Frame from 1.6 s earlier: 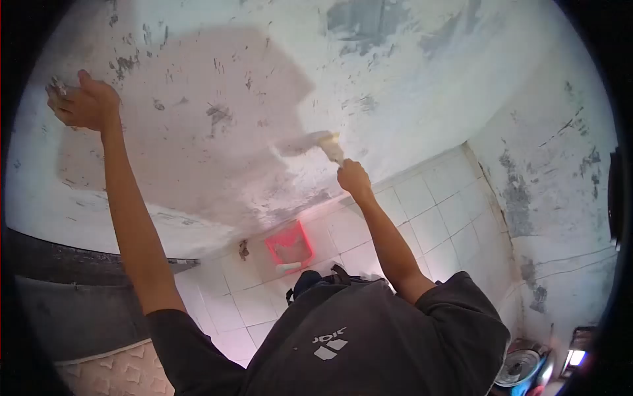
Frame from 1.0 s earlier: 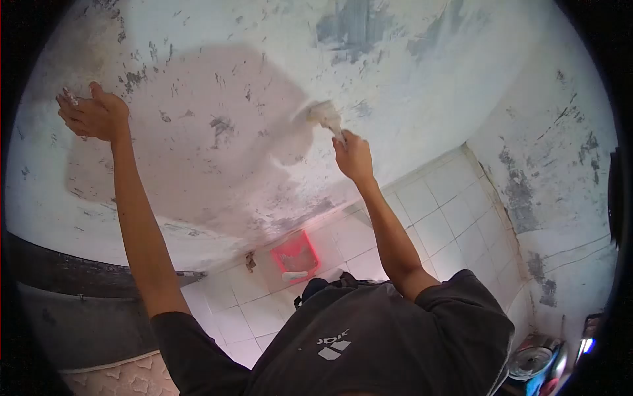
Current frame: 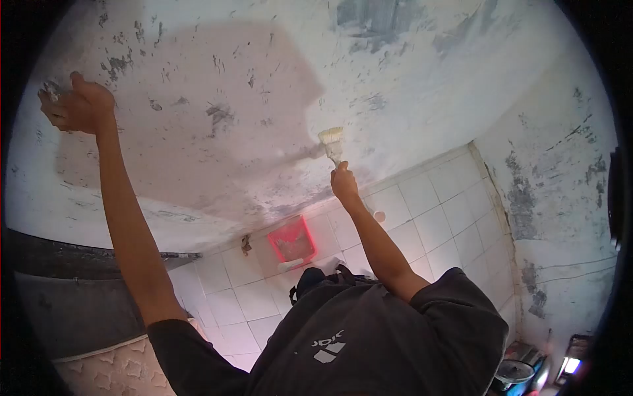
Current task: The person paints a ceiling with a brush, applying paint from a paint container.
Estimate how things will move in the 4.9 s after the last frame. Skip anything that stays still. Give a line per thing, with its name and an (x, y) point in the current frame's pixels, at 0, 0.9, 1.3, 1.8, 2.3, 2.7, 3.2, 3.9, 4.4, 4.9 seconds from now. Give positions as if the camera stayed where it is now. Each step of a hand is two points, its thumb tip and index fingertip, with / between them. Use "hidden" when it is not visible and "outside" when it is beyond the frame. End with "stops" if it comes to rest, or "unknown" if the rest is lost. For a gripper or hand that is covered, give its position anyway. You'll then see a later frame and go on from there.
paint brush: (332, 146) (338, 138) (352, 119) (335, 144) (337, 181) (336, 151) (345, 116) (330, 147) (333, 162) (333, 129)
right hand: (333, 169)/(344, 166) (343, 158)/(349, 160) (349, 155)/(356, 158) (333, 169)/(342, 169) (345, 196)/(349, 196) (343, 168)/(349, 168) (352, 144)/(360, 148) (335, 172)/(342, 172) (344, 178)/(345, 178) (347, 148)/(355, 149)

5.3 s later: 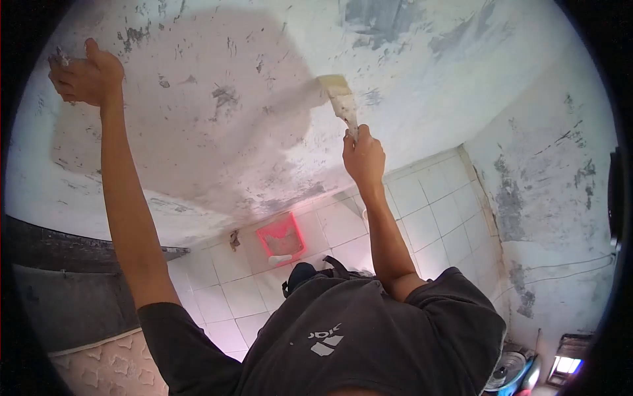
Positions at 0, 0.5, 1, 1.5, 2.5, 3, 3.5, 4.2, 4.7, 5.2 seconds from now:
paint brush: (342, 102) (327, 156) (332, 137) (345, 104) (334, 135) (354, 95) (333, 145) (339, 118) (338, 106) (347, 209)
left hand: (98, 35)/(61, 55) (97, 36)/(61, 54) (97, 33)/(62, 52) (98, 33)/(62, 53) (97, 32)/(58, 54) (97, 33)/(59, 52) (97, 34)/(59, 54) (94, 33)/(57, 51) (95, 33)/(59, 53) (81, 82)/(74, 72)
right hand: (348, 136)/(357, 140) (335, 177)/(338, 177) (339, 157)/(345, 159) (347, 139)/(356, 141) (339, 153)/(345, 156) (352, 133)/(359, 137) (339, 167)/(342, 168) (344, 140)/(352, 143) (344, 140)/(352, 141) (350, 223)/(349, 224)

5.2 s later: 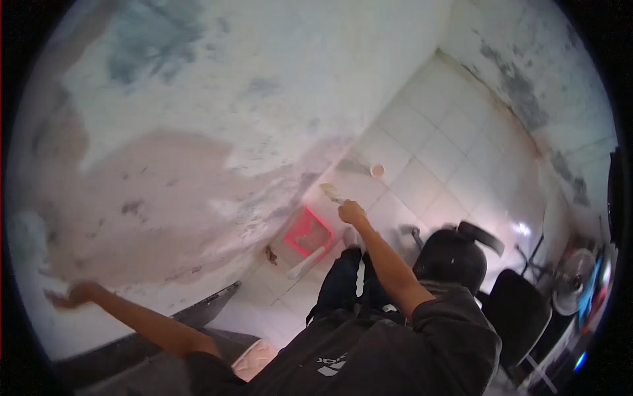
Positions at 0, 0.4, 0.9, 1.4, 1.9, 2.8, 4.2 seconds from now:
paint brush: (333, 194) (391, 187) (383, 169) (380, 171) stops
left hand: (56, 281)/(49, 278) (363, 188)/(359, 180) (373, 184)/(367, 169) (369, 181)/(370, 163) stops
right hand: (342, 208)/(344, 208) (391, 200)/(390, 204) (387, 173)/(390, 176) (387, 171)/(387, 172) (382, 171)/(382, 173) (380, 170)/(380, 172) (383, 170)/(385, 173)

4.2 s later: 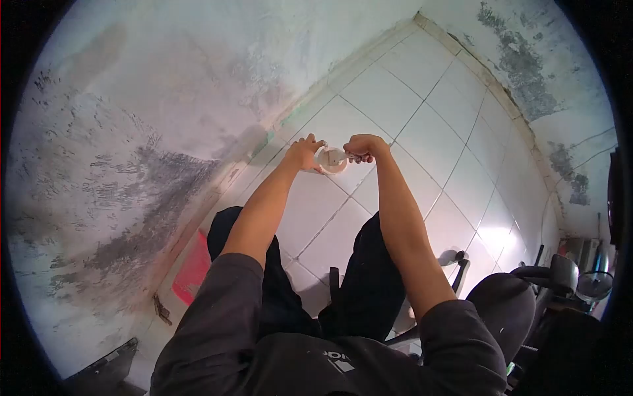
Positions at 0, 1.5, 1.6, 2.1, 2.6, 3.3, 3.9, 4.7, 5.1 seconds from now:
paint brush: (337, 156) (336, 155) (337, 155) (352, 151) (364, 140) hidden hidden hidden hidden
left hand: (319, 173)/(324, 143) (319, 173)/(329, 144) (319, 173)/(329, 144) (311, 168)/(318, 133) (289, 116)/(261, 88) unknown
right hand: (348, 154)/(354, 160) (351, 159)/(354, 158) (354, 159)/(356, 158) (371, 152)/(374, 157) (393, 154)/(393, 164) unknown

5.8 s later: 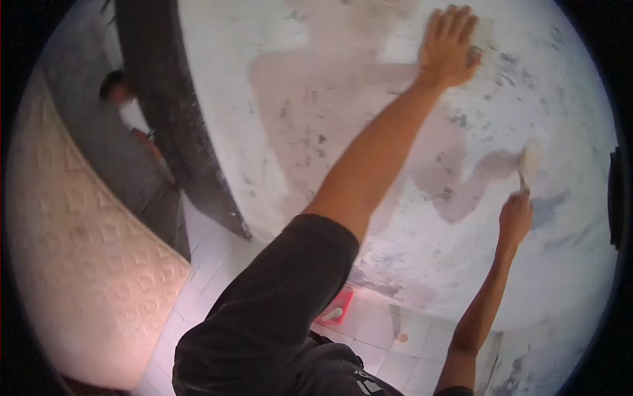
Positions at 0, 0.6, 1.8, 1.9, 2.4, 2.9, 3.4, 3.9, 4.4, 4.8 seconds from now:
paint brush: (528, 164) (478, 226) (478, 225) (470, 239) (522, 181) (577, 129) (529, 183) (538, 181) (593, 96) (566, 125)
left hand: (479, 54)/(474, 19) (477, 54)/(470, 19) (443, 111)/(449, 84) (443, 111)/(449, 85) (443, 110)/(448, 83) (442, 108)/(447, 82) (433, 132)/(442, 101) (432, 141)/(440, 107) stops
right hand: (516, 194)/(522, 190) (482, 247)/(485, 247) (466, 249)/(473, 248) (464, 259)/(467, 260) (519, 205)/(520, 208) (574, 153)/(574, 157) (520, 213)/(520, 210) (543, 202)/(544, 197) (595, 120)/(594, 116) (568, 158)/(567, 149)

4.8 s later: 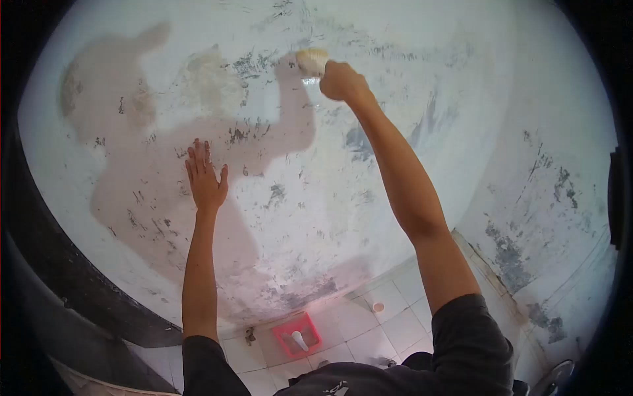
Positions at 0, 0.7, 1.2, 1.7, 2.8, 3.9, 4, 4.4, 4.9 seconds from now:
paint brush: (314, 62) (302, 52) (307, 75) (312, 99) (291, 2) (284, 61) (282, 44) (286, 16) (300, 91)
right hand: (331, 83)/(329, 77) (320, 47)/(327, 43) outside (338, 107)/(339, 104) (305, 15)/(309, 9) (302, 56)/(307, 50) (301, 42)/(304, 37) (305, 28)/(309, 25) (312, 121)/(312, 120)

